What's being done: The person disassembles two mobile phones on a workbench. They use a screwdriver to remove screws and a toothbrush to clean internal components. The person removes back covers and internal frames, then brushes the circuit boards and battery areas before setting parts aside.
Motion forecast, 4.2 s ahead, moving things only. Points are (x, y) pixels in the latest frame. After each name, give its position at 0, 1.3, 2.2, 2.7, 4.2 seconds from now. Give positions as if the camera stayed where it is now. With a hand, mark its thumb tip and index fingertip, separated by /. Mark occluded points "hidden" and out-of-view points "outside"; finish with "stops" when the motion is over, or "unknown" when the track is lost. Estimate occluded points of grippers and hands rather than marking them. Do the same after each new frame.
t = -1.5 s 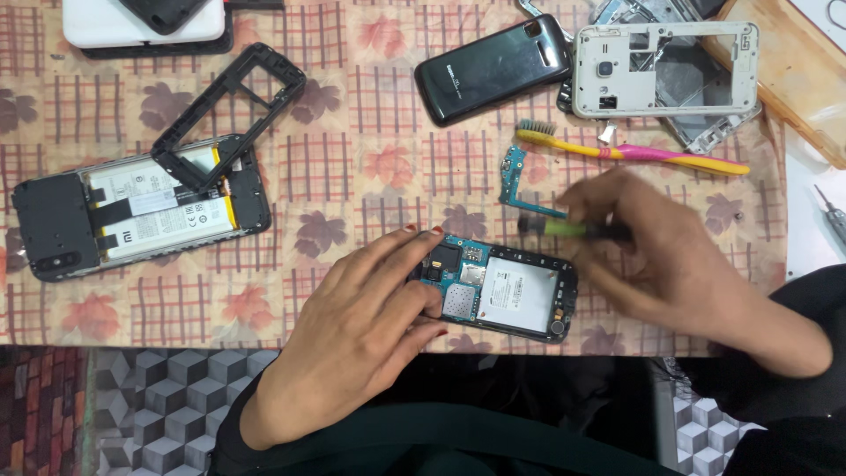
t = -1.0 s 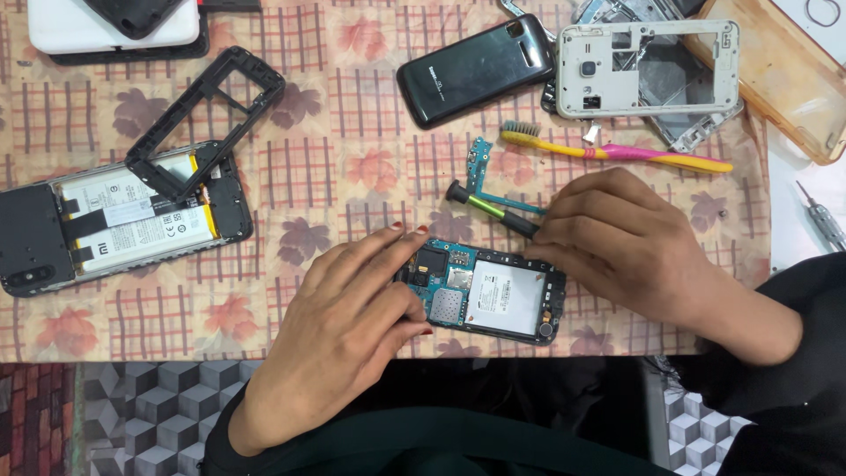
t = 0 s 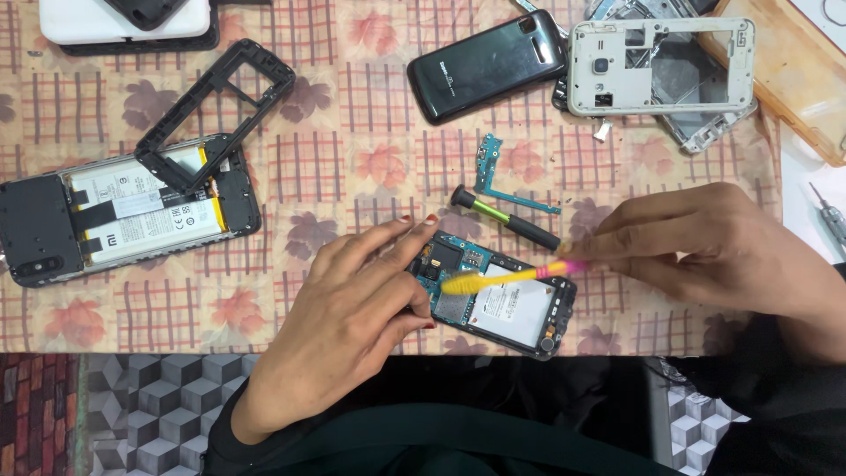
pink and yellow toothbrush: (562, 268) (558, 281) (532, 282) (524, 293) (564, 266)
left hand: (428, 327)/(413, 308) (428, 327)/(405, 308) (420, 326)/(400, 311) (429, 326)/(416, 227) (432, 330)/(422, 231)
right hand: (625, 262)/(585, 250) (618, 274)/(585, 265) (571, 288)/(547, 275) (581, 289)/(545, 278) (616, 281)/(583, 256)

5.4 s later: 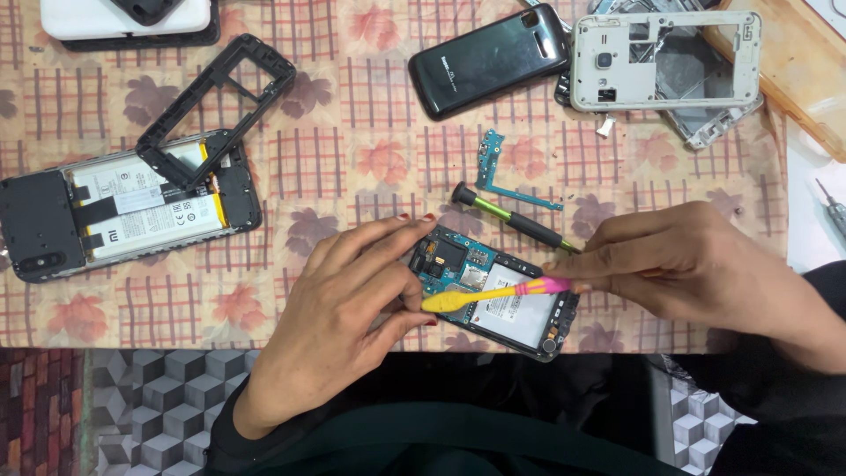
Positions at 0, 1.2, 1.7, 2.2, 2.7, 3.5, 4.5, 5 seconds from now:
pink and yellow toothbrush: (545, 286) (588, 293) (589, 297) (640, 307) (677, 262) (606, 236) (564, 206) (617, 119)
right hand: (606, 288)/(569, 269) (636, 286)/(610, 282) (647, 286)/(607, 281) (669, 290)/(637, 292) (688, 253)/(660, 258) (648, 227)/(615, 219) (609, 213)/(587, 196) (648, 150)/(643, 118)

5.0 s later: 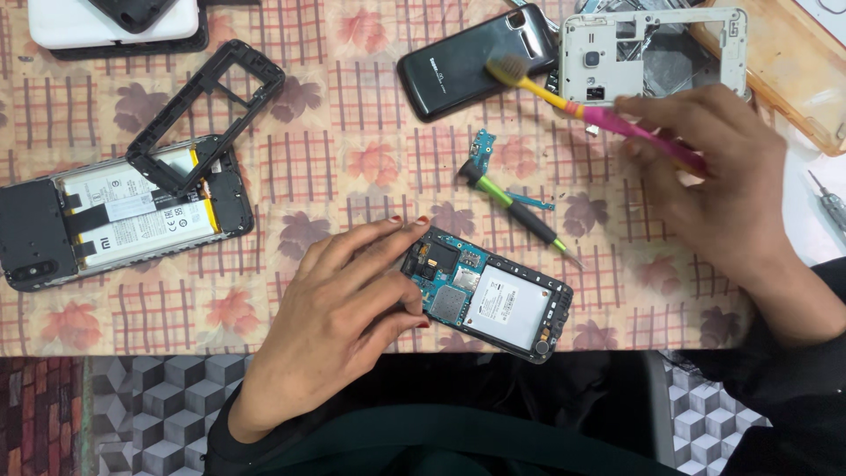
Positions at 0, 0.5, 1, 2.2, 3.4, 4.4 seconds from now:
pink and yellow toothbrush: (601, 118) (573, 175) stops
opened phone with blue motherboard: (484, 294) (482, 293) (481, 295) (456, 288) (445, 282) (449, 289)
blue L-shaped circuit board: (480, 163) (480, 163) (480, 163) (537, 197) (504, 342) (500, 348)
left hand: (422, 324)/(407, 306) (416, 321)/(406, 302) (412, 321)/(411, 309) (386, 290)/(389, 274) (366, 271)/(380, 248) (381, 293)/(391, 269)
right hand: (634, 148)/(628, 116) (556, 319)/(535, 280) (575, 287)/(534, 276) (542, 182)/(547, 176) (516, 330)/(507, 322) (516, 336)/(507, 326)

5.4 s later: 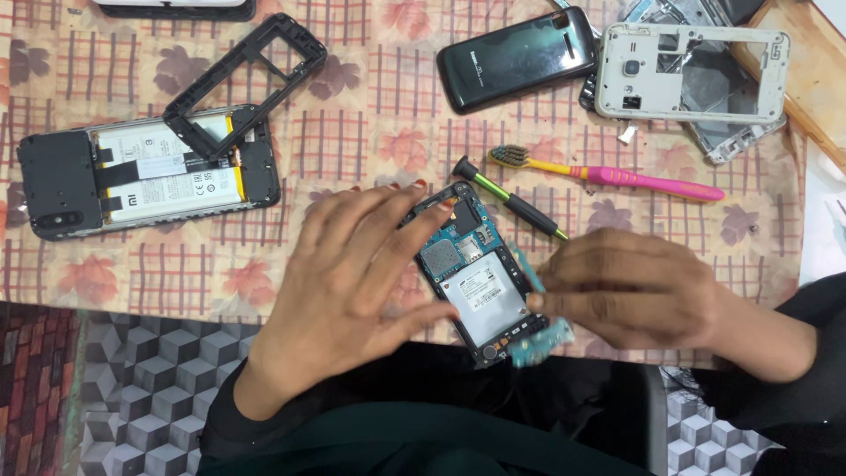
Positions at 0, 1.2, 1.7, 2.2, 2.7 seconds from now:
blue L-shaped circuit board: (554, 332) (535, 324) (532, 324) stops
left hand: (453, 308)/(432, 207) (488, 377)/(481, 227) (484, 347)/(465, 223) (488, 382)/(489, 364) (489, 369)/(489, 345)
right hand: (550, 310)/(537, 299) (556, 347)/(534, 309) (558, 347)/(538, 315) (572, 347)/(538, 330) (563, 348)/(538, 327)

